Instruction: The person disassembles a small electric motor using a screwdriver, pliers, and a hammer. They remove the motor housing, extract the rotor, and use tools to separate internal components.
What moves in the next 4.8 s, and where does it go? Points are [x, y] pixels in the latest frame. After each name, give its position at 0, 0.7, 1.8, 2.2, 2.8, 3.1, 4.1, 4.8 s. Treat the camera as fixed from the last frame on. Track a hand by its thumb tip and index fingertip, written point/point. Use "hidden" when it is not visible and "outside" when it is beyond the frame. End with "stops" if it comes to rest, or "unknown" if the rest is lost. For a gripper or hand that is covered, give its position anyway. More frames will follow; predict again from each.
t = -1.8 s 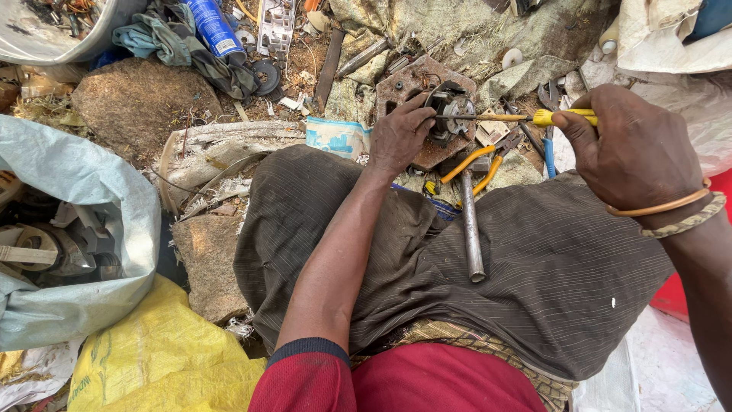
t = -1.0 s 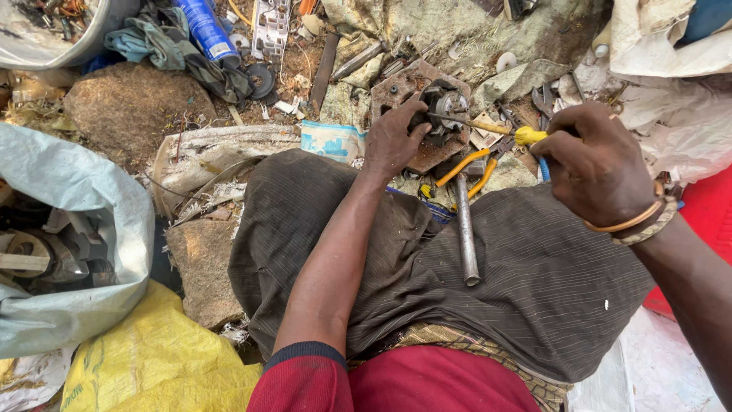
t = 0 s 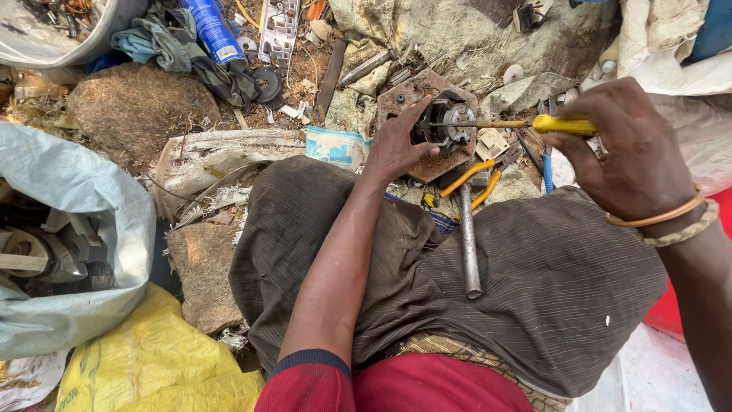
yellow-handled screwdriver: [541, 124] [545, 124] [553, 112] [552, 114] [573, 122] [614, 162] [603, 195] [604, 193]
left hand: [442, 155]/[427, 96] [441, 154]/[427, 95] [441, 155]/[429, 97] [442, 155]/[428, 97] [446, 154]/[439, 104] [444, 156]/[441, 112] stops
right hand: [551, 130]/[578, 116] [559, 135]/[579, 120] [504, 112]/[536, 85] [502, 111]/[524, 96] [528, 118]/[547, 106] [561, 156]/[584, 145] [556, 192]/[576, 181] [558, 191]/[576, 178]

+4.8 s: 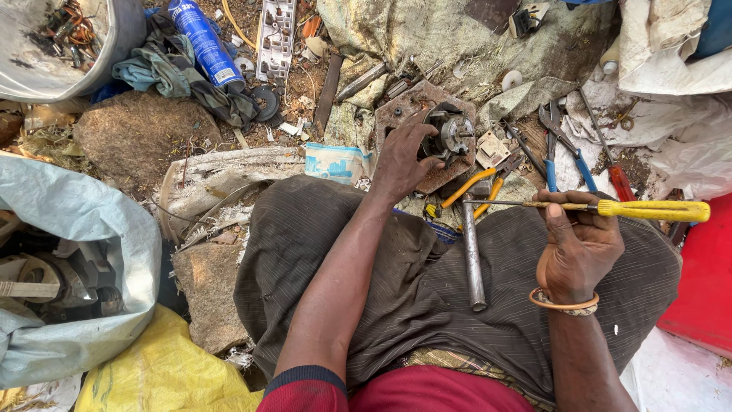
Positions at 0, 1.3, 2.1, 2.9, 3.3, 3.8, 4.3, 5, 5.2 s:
yellow-handled screwdriver: [602, 208] [594, 216] [597, 219] [593, 220] [595, 217] [589, 211] [716, 348] outside outside
left hand: [444, 165]/[435, 130] [432, 152]/[427, 142] [436, 157]/[434, 130] [438, 147]/[432, 141] [451, 150]/[450, 144] [151, 222]/[101, 219] [463, 145]/[453, 92] [445, 166]/[470, 146] [444, 163]/[469, 143]
right hand: [555, 206]/[573, 193] [547, 216]/[565, 202] [551, 219]/[569, 205] [549, 220]/[566, 206] [551, 218]/[568, 204] [549, 214]/[558, 209] outside outside outside

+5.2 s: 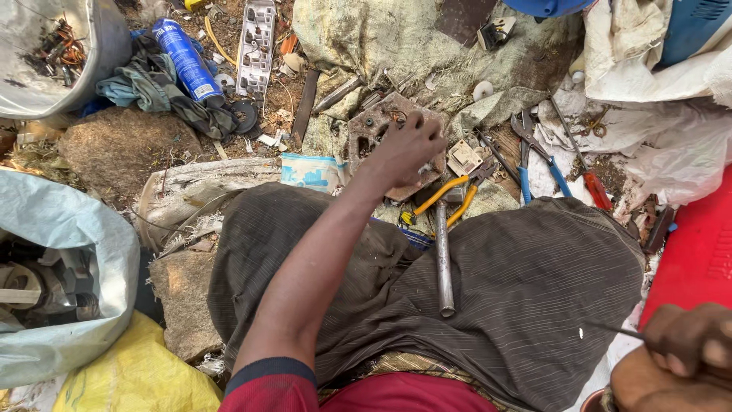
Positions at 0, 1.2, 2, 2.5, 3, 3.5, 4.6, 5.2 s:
yellow-handled screwdriver: [698, 355] [472, 194] [476, 176] [530, 206] [505, 223] [499, 217] stops
left hand: [415, 169]/[437, 150] [352, 143]/[347, 136] [349, 132]/[338, 124] [434, 185]/[413, 131] [431, 160]/[413, 134] [429, 161]/[412, 134] [432, 169]/[411, 132] [432, 169]/[410, 133]
right hand: outside/[714, 331] [451, 152]/[455, 156] [474, 156]/[464, 152] [544, 221]/[571, 221] [517, 240]/[544, 239] [511, 232]/[535, 231] [507, 234]/[521, 229] [503, 237]/[515, 235]

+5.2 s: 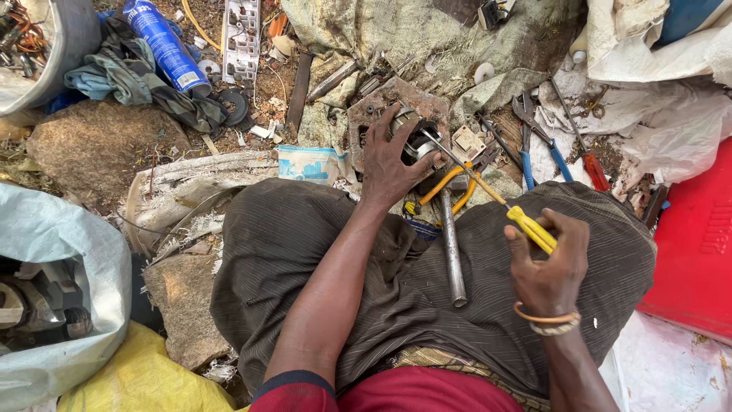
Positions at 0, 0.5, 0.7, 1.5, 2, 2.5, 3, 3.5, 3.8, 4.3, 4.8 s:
yellow-handled screwdriver: [512, 211] [517, 207] [510, 209] [526, 199] [523, 203] [524, 199] [525, 198] [526, 196] [525, 199] [525, 198] [530, 194]
left hand: [440, 160]/[417, 123] [441, 160]/[418, 120] [442, 161]/[420, 118] [416, 159]/[419, 116] [408, 160]/[421, 118] [412, 157]/[422, 115] stops
right hand: [519, 228]/[530, 226] [529, 225]/[536, 227] [522, 220]/[536, 220] [543, 215]/[549, 213] [538, 213]/[547, 214] [537, 216]/[541, 219] [525, 217]/[556, 201] [541, 208]/[551, 210] [541, 207]/[556, 202] [540, 209]/[555, 205] [547, 208]/[554, 205]

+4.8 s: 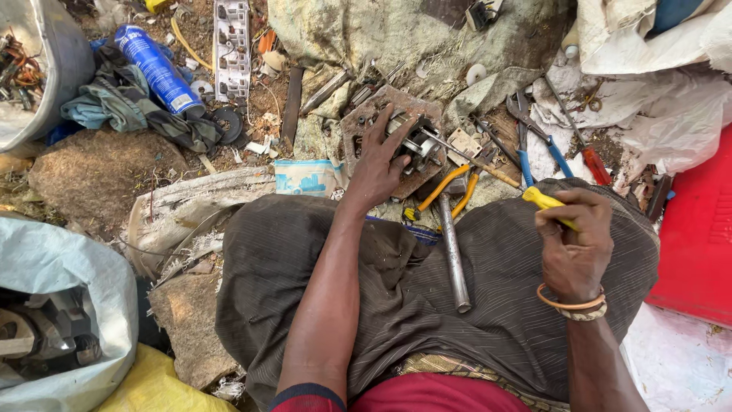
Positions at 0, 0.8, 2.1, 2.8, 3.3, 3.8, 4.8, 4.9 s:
yellow-handled screwdriver: [528, 193] [527, 190] [532, 182] [532, 182] [555, 186] [580, 189] [515, 204] [516, 203]
small electric motor: [414, 140] [414, 138] [413, 138] [416, 137] [407, 142] [410, 160] [410, 141] [408, 135]
left hand: [408, 161]/[416, 121] [408, 161]/[416, 120] [411, 163]/[420, 122] [410, 161]/[418, 121] [396, 161]/[384, 130] [376, 177]/[361, 146] [430, 154]/[404, 103] [429, 149]/[402, 103]
right hand: [545, 208]/[552, 204] [536, 204]/[556, 194] [427, 132]/[434, 134] [458, 135]/[465, 132] [526, 177]/[535, 172] [573, 196]/[577, 178] [528, 214]/[534, 205] [530, 214]/[534, 206]

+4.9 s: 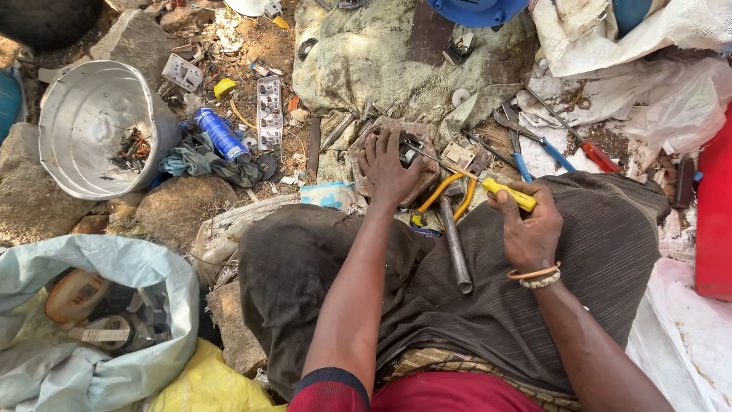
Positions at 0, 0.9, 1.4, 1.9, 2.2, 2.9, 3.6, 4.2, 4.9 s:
yellow-handled screwdriver: [487, 183] [494, 182] [496, 173] [493, 171] [495, 169] [497, 176] [498, 175] [499, 181] [529, 169]
left hand: [425, 161]/[396, 126] [424, 159]/[398, 133] [425, 159]/[400, 133] [427, 159]/[400, 133] [426, 159]/[400, 133] [424, 161]/[399, 133] [424, 161]/[399, 134] [426, 160]/[399, 132] [403, 147]/[404, 144]
right hand: [503, 191]/[510, 186] [509, 188]/[516, 190] [509, 184]/[519, 185] [503, 177]/[519, 173] [514, 176]/[521, 176] [511, 179]/[519, 181] [509, 181]/[521, 184] [505, 188]/[518, 180] [540, 177]/[547, 175]

